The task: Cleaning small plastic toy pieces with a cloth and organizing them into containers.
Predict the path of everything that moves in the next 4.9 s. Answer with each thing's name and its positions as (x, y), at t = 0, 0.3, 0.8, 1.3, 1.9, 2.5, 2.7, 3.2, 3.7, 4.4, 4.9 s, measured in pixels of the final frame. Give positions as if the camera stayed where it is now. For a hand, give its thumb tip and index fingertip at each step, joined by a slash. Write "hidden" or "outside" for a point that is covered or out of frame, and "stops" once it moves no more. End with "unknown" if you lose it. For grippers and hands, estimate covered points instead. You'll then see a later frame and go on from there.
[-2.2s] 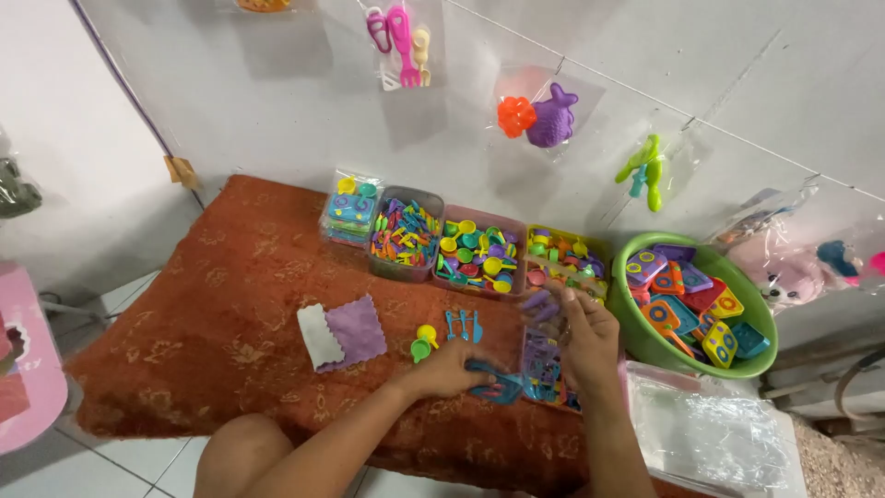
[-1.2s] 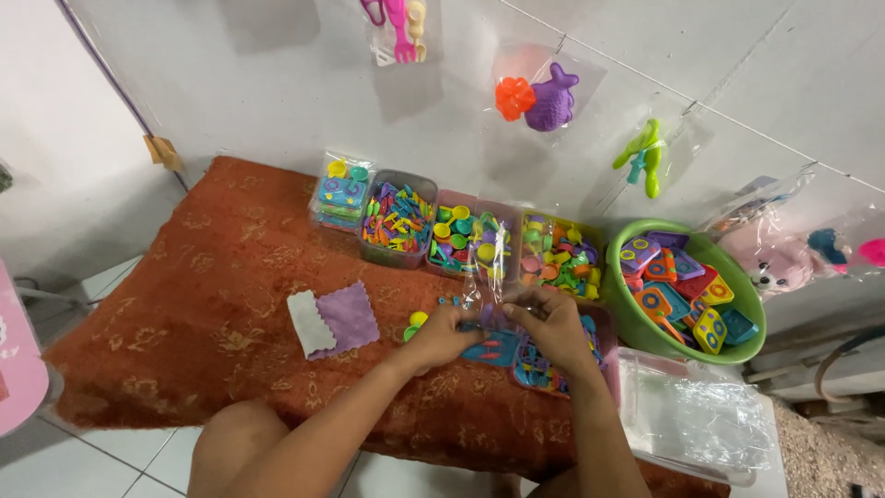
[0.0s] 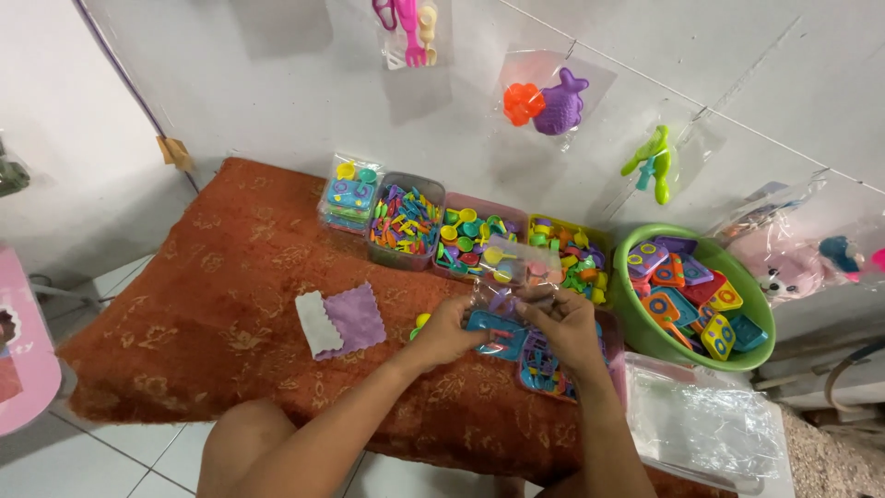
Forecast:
clear plastic bag with blue toy stove: (506, 302) (504, 311) (502, 306) (502, 306) (501, 304) (494, 299) (492, 301) (491, 298) (494, 288) (498, 305) (493, 300)
left hand: (492, 339)/(497, 312) (487, 336)/(499, 306) (484, 336)/(499, 299) (482, 329)/(497, 302) (488, 309)/(505, 298) (480, 327)/(496, 290) (489, 324)/(492, 287) (491, 319)/(489, 285) (489, 317)/(488, 281) (493, 292)/(499, 290) (490, 291)/(495, 285)
right hand: (520, 309)/(524, 296) (519, 307)/(524, 298) (508, 308)/(513, 291) (512, 305)/(509, 308) (508, 300)/(510, 305) (510, 297)/(505, 295) (504, 299)/(504, 300) (507, 301)/(503, 293) (509, 299)/(510, 278) (507, 299)/(512, 288) (512, 297)/(515, 292)

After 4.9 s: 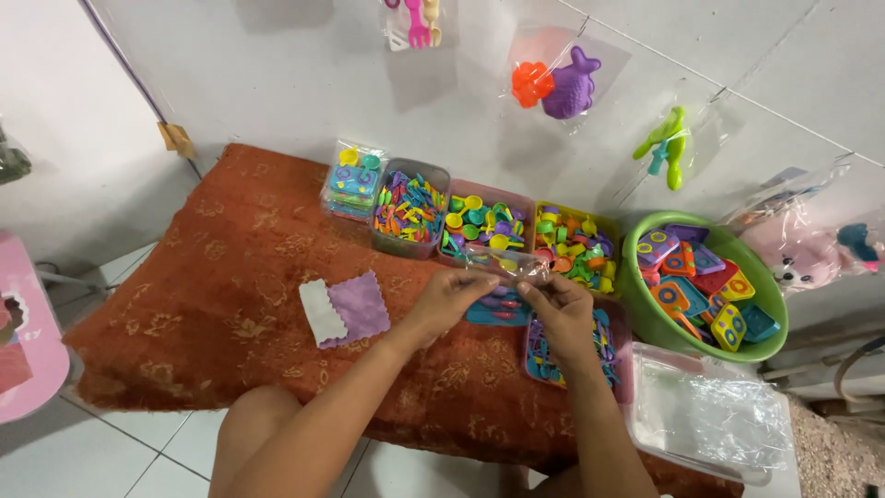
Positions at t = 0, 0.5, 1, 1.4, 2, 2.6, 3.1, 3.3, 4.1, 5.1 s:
clear plastic bag with blue toy stove: (501, 290) (499, 288) (489, 294) (457, 277) (419, 255) (443, 278) (440, 278) (439, 284) (482, 339) (478, 349)
blue toy cutlery set: hidden hidden hidden (432, 322) (432, 322) (432, 322) (432, 351) (441, 340) (596, 293) (590, 297)
left hand: (499, 281)/(503, 276) (502, 288)/(502, 279) (488, 269)/(492, 252) (441, 239)/(464, 227) (407, 223)/(422, 216) (436, 246)/(456, 224) (439, 241)/(464, 233) (448, 244)/(460, 236) (502, 328)/(510, 308) (501, 330)/(512, 312)
right hand: (520, 288)/(524, 283) (520, 287)/(524, 286) (504, 295)/(511, 290) (472, 310)/(479, 297) (461, 324)/(459, 303) (481, 320)/(480, 317) (469, 328)/(470, 326) (476, 322)/(479, 315) (591, 287)/(600, 285) (555, 291)/(559, 286)

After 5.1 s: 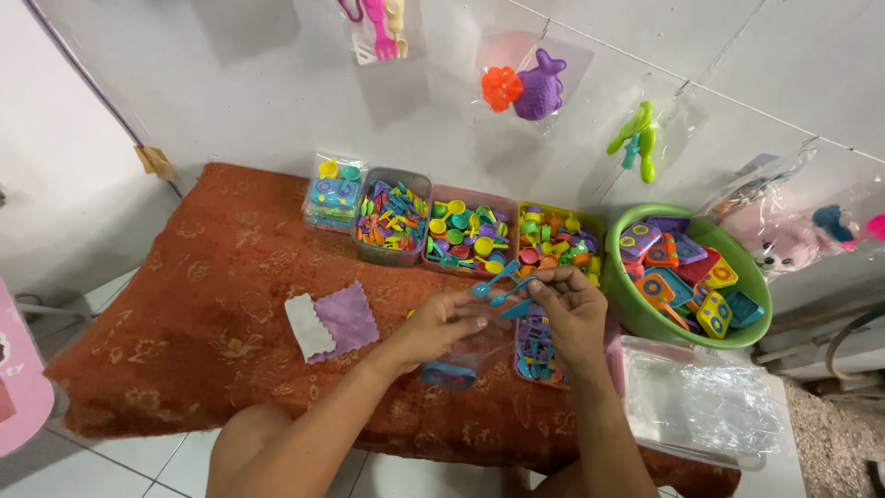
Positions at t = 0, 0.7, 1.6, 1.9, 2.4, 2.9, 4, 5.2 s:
clear plastic bag with blue toy stove: (463, 346) (465, 341) (461, 340) (460, 326) (466, 310) (508, 301) (505, 297) (510, 285)
blue toy cutlery set: (506, 290) (504, 304) (480, 333) hidden hidden (542, 287) hidden (562, 297)
left hand: (484, 325)/(494, 308) (485, 322)/(490, 299) (481, 311)/(487, 283) (477, 299)/(488, 276) (482, 310)/(477, 265) (474, 355)/(489, 328) (482, 349)/(485, 341) (493, 322)/(500, 307)
right hand: (535, 284)/(539, 278) (524, 286)/(525, 281) (498, 293)/(505, 269) (473, 312)/(480, 277) (484, 303)/(485, 296) (531, 279)/(530, 274) (524, 280)/(519, 269) (524, 273)/(521, 270)

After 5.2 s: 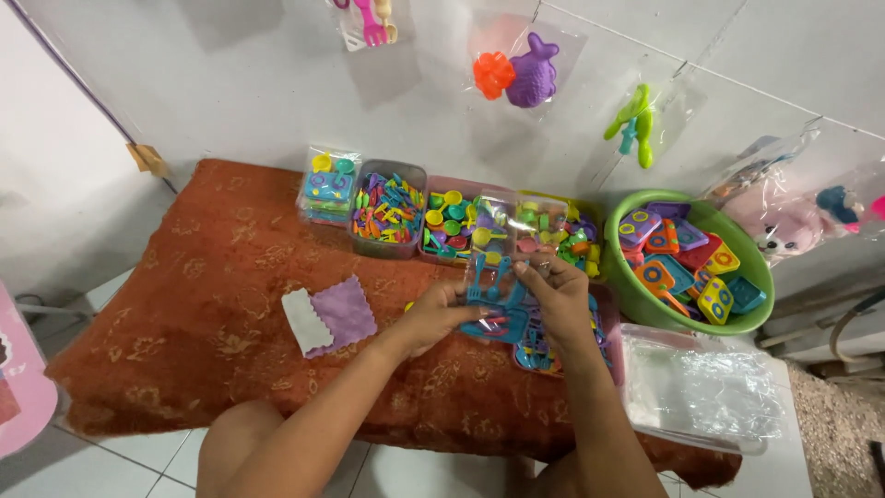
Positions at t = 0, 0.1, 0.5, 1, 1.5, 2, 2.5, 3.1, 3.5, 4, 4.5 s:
clear plastic bag with blue toy stove: (505, 277) (503, 277) (513, 279) (519, 276) (520, 274) (519, 277) (528, 278) (529, 279) (522, 283) (514, 291) (504, 296)
blue toy cutlery set: (494, 284) (492, 283) (501, 293) (501, 288) (503, 288) (499, 295) (510, 294) (512, 297) (507, 297) (506, 299) (501, 303)
left hand: (489, 315)/(495, 299) (485, 317)/(494, 301) (479, 319)/(494, 301) (481, 308)/(495, 292) (480, 311)/(492, 284) (476, 319)/(490, 296) (484, 312)/(492, 279) (480, 309)/(489, 289) (476, 306)/(484, 290) stops

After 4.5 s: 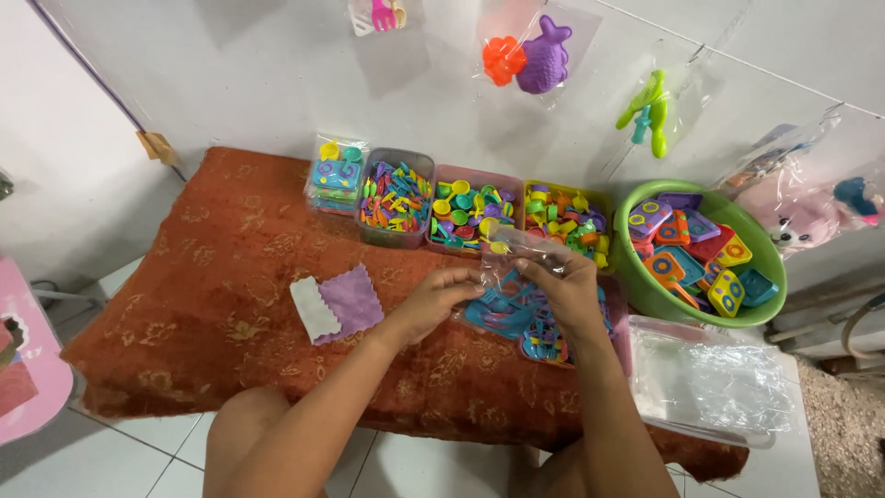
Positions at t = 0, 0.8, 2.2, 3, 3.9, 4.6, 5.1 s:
clear plastic bag with blue toy stove: (512, 285) (503, 286) (495, 275) (487, 260) (490, 255) (492, 252) (482, 255)
blue toy cutlery set: (509, 292) (499, 294) (492, 271) (483, 251) (486, 252) (492, 254) (475, 258)
left hand: (481, 288)/(490, 282) (480, 286)/(489, 285) (479, 278)/(484, 267) (485, 292)/(477, 248) (485, 293)/(482, 252) (480, 269)/(480, 260) (487, 287)/(476, 256)
right hand: (515, 265)/(521, 257) (508, 267)/(518, 247) (513, 266)/(518, 240) (515, 256)/(524, 254) (519, 254)/(528, 248) (522, 256)/(532, 253) (495, 270)/(507, 267)

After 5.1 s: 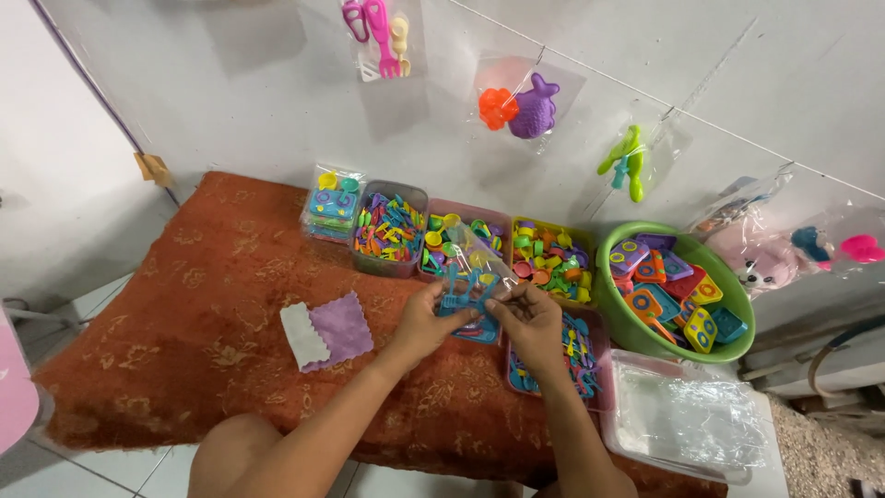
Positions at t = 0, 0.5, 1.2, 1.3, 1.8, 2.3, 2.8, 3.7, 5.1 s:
clear plastic bag with blue toy stove: (474, 286) (478, 291) (485, 298) (485, 299) (491, 303) (473, 296) (472, 293) (459, 279) (483, 315)
blue toy cutlery set: (467, 289) (479, 290) (477, 309) (477, 312) (483, 315) (471, 312) (471, 310) (463, 301) (476, 338)
left hand: (479, 317)/(468, 288) (458, 285)/(459, 280) (470, 328)/(476, 303) (472, 329)/(477, 301) (471, 323)/(474, 294) (461, 282)/(464, 290) (461, 284)/(462, 284) (448, 271)/(453, 285) (472, 310)/(475, 322)
right hand: (487, 302)/(498, 299) (493, 304)/(504, 289) (495, 295)/(499, 286) (496, 295)/(501, 287) (502, 288)/(506, 293) (499, 295)/(497, 284) (494, 302)/(500, 285) (468, 323)/(487, 272) (522, 282)/(515, 288)

